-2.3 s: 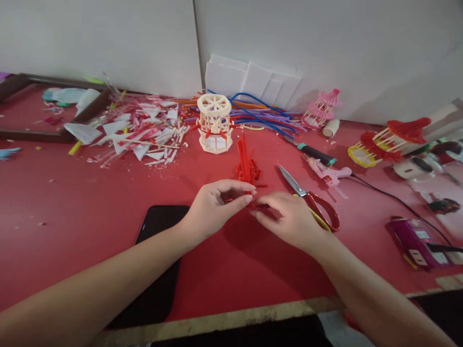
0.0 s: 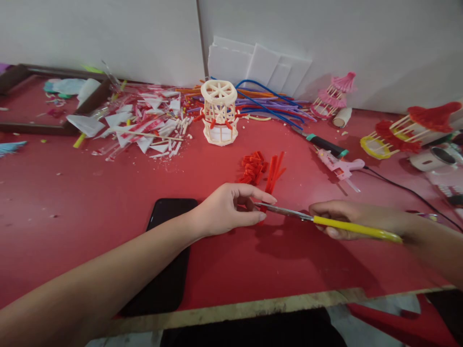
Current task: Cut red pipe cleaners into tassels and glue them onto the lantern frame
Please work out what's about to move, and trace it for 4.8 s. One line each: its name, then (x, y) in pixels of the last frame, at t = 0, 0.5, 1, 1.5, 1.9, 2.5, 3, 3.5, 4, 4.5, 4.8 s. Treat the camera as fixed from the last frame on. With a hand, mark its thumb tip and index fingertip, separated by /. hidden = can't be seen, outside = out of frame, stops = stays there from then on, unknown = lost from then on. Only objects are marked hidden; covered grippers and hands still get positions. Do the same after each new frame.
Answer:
scissors with red and yellow handles: (320, 221) (319, 221) (317, 227) (317, 223) (322, 192) stops
bunch of red pipe cleaners: (272, 179) (272, 180) (273, 180) (267, 173) (243, 155) (240, 149) (249, 151) (240, 145) (233, 142) (258, 160) (258, 162)
left hand: (267, 218)/(274, 203) (267, 216)/(273, 203) (267, 218)/(274, 204) (263, 212)/(269, 194) (249, 186)/(251, 170) (252, 186)/(252, 165) (256, 191)/(257, 172) (246, 182)/(247, 165) (243, 171)/(244, 160) (261, 196)/(268, 185) (265, 197)/(267, 187)

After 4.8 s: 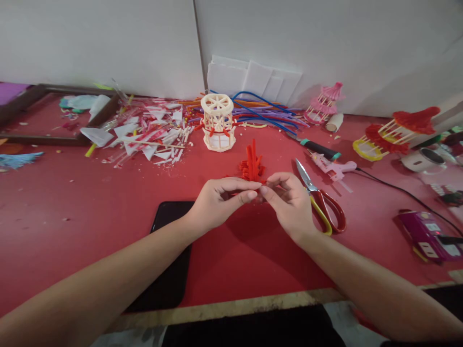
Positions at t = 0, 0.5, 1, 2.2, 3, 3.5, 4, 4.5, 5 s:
bunch of red pipe cleaners: (253, 166) (252, 170) (250, 175) (244, 181) (247, 184) (237, 183) (238, 183) (243, 181) (248, 171)
left hand: (260, 198)/(262, 188) (258, 195)/(246, 176) (258, 196)/(248, 179) (260, 214)/(259, 201) (261, 217)/(261, 207) (259, 210)/(253, 206) (257, 210)/(255, 206) (260, 209)/(258, 212) (261, 196)/(256, 190)
right hand: (262, 188)/(267, 184) (261, 196)/(260, 185) (257, 209)/(251, 189) (255, 209)/(248, 196) (257, 209)/(252, 198) (254, 209)/(255, 208) (254, 211)/(249, 208) (254, 206)/(253, 215) (256, 200)/(257, 205)

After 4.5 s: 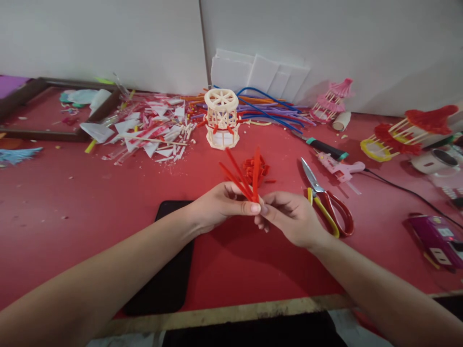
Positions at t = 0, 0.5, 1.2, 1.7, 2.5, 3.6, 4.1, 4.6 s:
bunch of red pipe cleaners: (248, 180) (253, 170) (253, 168) (249, 169) (251, 168) stops
left hand: (266, 211)/(264, 214) (266, 197)/(261, 190) (264, 193)/(255, 175) (260, 189)/(250, 179) (262, 192)/(246, 185) (262, 195)/(261, 184) stops
right hand: (260, 207)/(258, 216) (261, 200)/(262, 206) (257, 197)/(261, 207) (259, 200)/(258, 201) (259, 196)/(257, 203) (257, 197)/(259, 206) (256, 201)/(253, 205) (261, 202)/(259, 204)

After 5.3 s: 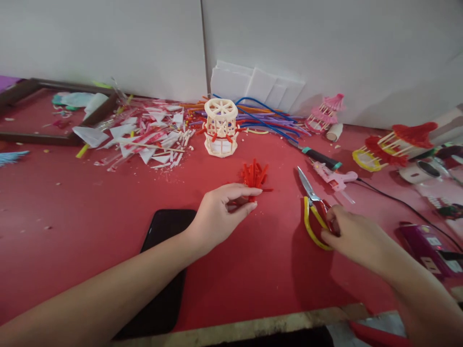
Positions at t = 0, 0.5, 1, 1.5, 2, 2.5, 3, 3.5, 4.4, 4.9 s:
scissors with red and yellow handles: (318, 205) (317, 214) (316, 225) (314, 239) (314, 244) (313, 235) (309, 199) stops
bunch of red pipe cleaners: (253, 181) (256, 187) (262, 198) (265, 200) (265, 204) (257, 191) (230, 162) (244, 173) (226, 155) (228, 157)
left hand: (255, 204)/(261, 193) (258, 213)/(262, 201) (263, 228)/(269, 214) (264, 232)/(270, 219) (265, 236)/(270, 222) (259, 221)/(264, 204) (243, 189)/(240, 171) (255, 203)/(252, 180) (236, 181)/(236, 167) (235, 177)/(240, 170)

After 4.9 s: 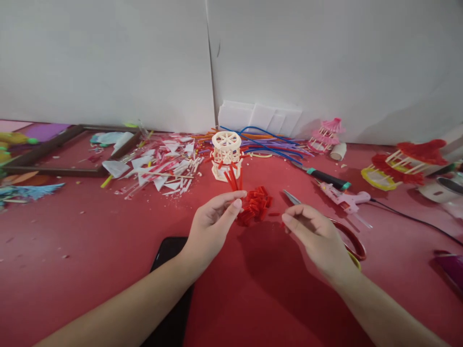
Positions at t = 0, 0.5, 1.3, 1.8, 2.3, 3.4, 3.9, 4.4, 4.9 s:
bunch of red pipe cleaners: (235, 182) (262, 206) (282, 224) (280, 225) (280, 225) (256, 209) (241, 197) (261, 211) (260, 212)
left hand: (242, 202)/(246, 194) (262, 226)/(267, 223) (272, 247)/(268, 235) (267, 240)/(263, 235) (271, 246)/(265, 237) (269, 232)/(255, 231) (255, 215)/(246, 217) (272, 236)/(260, 232) (272, 234)/(259, 226)
right hand: (281, 218)/(283, 222) (273, 225)/(266, 225) (270, 227)/(272, 233) (266, 231)/(269, 236) (267, 233)/(271, 239) (271, 240)/(269, 231) (279, 230)/(277, 235) (268, 229)/(267, 227) (271, 234)/(265, 231)

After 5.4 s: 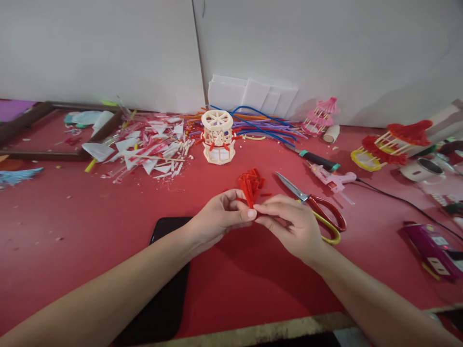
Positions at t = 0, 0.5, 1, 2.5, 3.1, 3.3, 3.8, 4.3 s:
bunch of red pipe cleaners: (249, 194) (249, 194) (245, 189) (242, 189) (249, 184) (249, 184) (249, 187) (252, 198)
left hand: (260, 214)/(250, 203) (261, 214)/(245, 204) (259, 210)/(244, 203) (258, 205)/(239, 196) (257, 205)/(251, 196) (257, 204)/(251, 192) (256, 204)/(252, 189) (258, 210)/(260, 198)
right hand: (259, 218)/(252, 211) (260, 219)/(252, 212) (257, 215)/(258, 216) (255, 208)/(260, 215) (254, 209)/(260, 218) (253, 208)/(259, 217) (257, 214)/(251, 213) (326, 224)/(327, 220)

